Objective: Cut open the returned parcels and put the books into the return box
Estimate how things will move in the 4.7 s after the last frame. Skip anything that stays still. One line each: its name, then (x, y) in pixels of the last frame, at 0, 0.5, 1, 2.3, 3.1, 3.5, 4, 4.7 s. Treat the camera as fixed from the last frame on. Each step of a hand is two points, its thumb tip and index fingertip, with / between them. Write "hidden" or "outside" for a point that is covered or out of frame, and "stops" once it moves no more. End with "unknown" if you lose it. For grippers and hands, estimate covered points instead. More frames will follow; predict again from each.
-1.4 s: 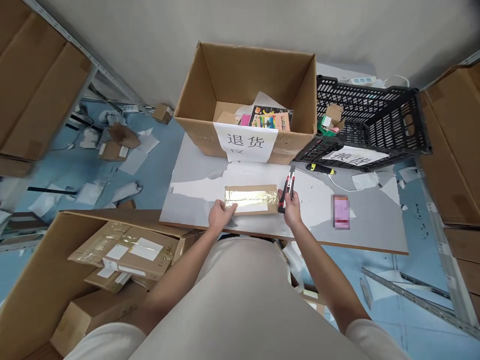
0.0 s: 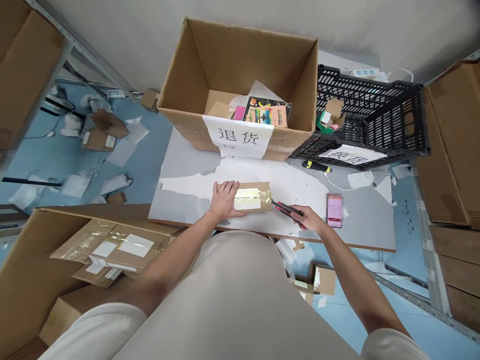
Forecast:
red and black utility knife: (288, 211) (288, 215) (277, 198) (269, 205) (266, 208) (300, 222) (282, 206) (279, 206)
left hand: (244, 211)/(240, 182) (244, 212)/(240, 182) (221, 206)/(221, 199) (229, 205)/(221, 201) (228, 205)/(221, 202) (228, 205)/(222, 203) (226, 210)/(223, 203) (225, 214)/(223, 204)
right hand: (289, 212)/(284, 207) (295, 222)/(291, 220) (277, 203)/(275, 202) (271, 216)/(270, 209) (279, 214)/(274, 212) (308, 229)/(306, 226) (280, 212)/(278, 208) (278, 212)/(276, 208)

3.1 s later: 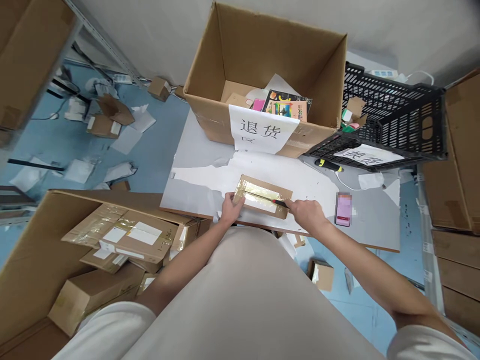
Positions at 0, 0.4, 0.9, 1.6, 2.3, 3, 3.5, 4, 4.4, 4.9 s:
red and black utility knife: (282, 203) (315, 218) (298, 202) (294, 202) (295, 195) (257, 197) (304, 207) (310, 214) (300, 218) (303, 217)
left hand: (244, 198)/(236, 195) (244, 198)/(236, 195) (242, 203)/(238, 196) (240, 207)/(237, 197) (243, 196)/(239, 191) (250, 213)/(259, 209) (250, 210)/(260, 205) (260, 211)/(263, 199) (263, 213)/(266, 182) (263, 213)/(266, 183)
right hand: (296, 209)/(290, 207) (324, 226)/(321, 223) (297, 208)/(293, 204) (293, 207)/(290, 204) (294, 201)/(292, 197) (265, 203)/(264, 198) (312, 211)/(309, 208) (313, 222)/(312, 222) (302, 224)/(300, 224) (303, 221)/(303, 224)

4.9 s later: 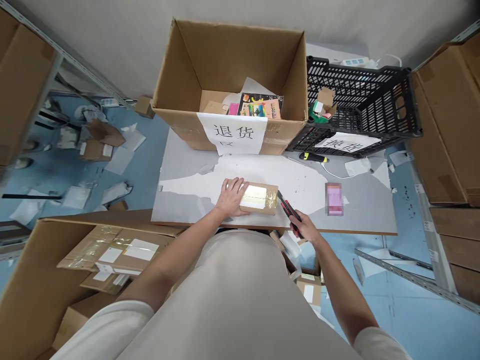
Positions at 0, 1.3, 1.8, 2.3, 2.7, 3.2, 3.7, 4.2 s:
small taped cardboard parcel: (253, 197) (250, 188) (247, 192) (248, 192) (246, 191) (247, 193) stops
red and black utility knife: (289, 212) (296, 217) (266, 184) (271, 216) (280, 200) (284, 199) (284, 205) (287, 203)
left hand: (250, 214)/(249, 184) (255, 203)/(241, 177) (235, 206)/(235, 194) (240, 178)/(235, 161) (230, 187)/(222, 180) (239, 207)/(234, 179) (245, 209)/(242, 179) (243, 211)/(242, 182)
right hand: (289, 216)/(291, 219) (292, 220)/(288, 216) (267, 188)/(262, 185) (271, 215)/(269, 214) (280, 201)/(278, 200) (283, 201)/(284, 204) (284, 206)/(286, 210) (288, 207)/(292, 210)

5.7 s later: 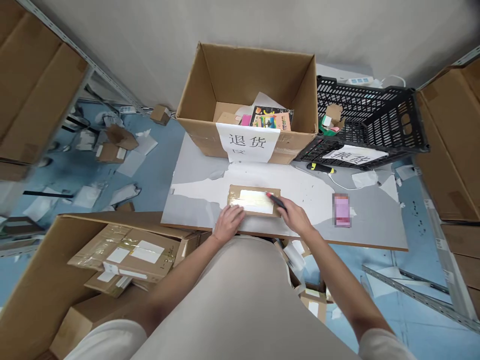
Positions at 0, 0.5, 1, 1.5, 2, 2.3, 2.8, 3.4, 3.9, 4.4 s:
red and black utility knife: (276, 201) (243, 203) (297, 211) (301, 207) (302, 217) stops
left hand: (240, 219)/(246, 211) (239, 221)/(248, 217) (239, 220)/(249, 215) (235, 216)/(234, 203) (235, 208)/(232, 197) (237, 204)/(236, 196) (239, 222)/(238, 209) (244, 201)/(236, 201) (245, 196)/(236, 196) (244, 207)/(245, 201)
right hand: (279, 210)/(276, 198) (253, 208)/(247, 200) (310, 218)/(302, 210) (302, 218)/(305, 209) (276, 213)/(275, 206) (281, 204)/(278, 206) (275, 229)/(278, 214) (279, 199)/(286, 191) (264, 191)/(267, 181) (270, 190)/(267, 190)

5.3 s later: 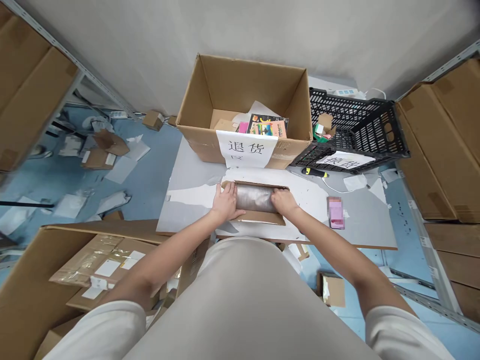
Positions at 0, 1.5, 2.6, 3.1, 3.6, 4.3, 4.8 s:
small taped cardboard parcel: (255, 202) (235, 195) stops
blue illustrated children's book: hidden (246, 191) (267, 197) (266, 192) (261, 184) (266, 189) (282, 209)
white translucent foam sleeve: (255, 198) (253, 192) (196, 202) (200, 203) stops
left hand: (247, 210)/(240, 189) (230, 199)/(231, 192) (179, 206)/(167, 204) (236, 219)/(241, 205) (236, 212)/(253, 211) (237, 217)/(241, 213) (248, 221)/(254, 225)
right hand: (276, 200)/(273, 200) (311, 192)/(307, 178) (277, 207)/(279, 194) (296, 171)/(293, 170) (288, 178)/(281, 165) (297, 154)/(286, 157) (289, 169)/(284, 150)

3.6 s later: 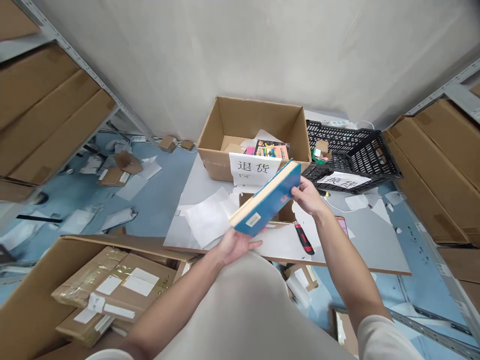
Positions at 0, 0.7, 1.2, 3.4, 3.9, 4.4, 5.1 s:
small taped cardboard parcel: (266, 208) (266, 208) (266, 208) (265, 211) (318, 245) outside hidden
blue illustrated children's book: (266, 199) (271, 204) (287, 223) (277, 148) stops
white translucent foam sleeve: (211, 216) (211, 216) (211, 216) hidden hidden (340, 302) hidden
left hand: (246, 220)/(261, 221) (246, 226)/(250, 224) (256, 230)/(261, 235) unknown
right hand: (291, 190)/(285, 181) (297, 171)/(288, 174) (291, 183)/(287, 168) (291, 218)/(293, 213) (339, 287)/(343, 274) outside (261, 225)/(256, 220)

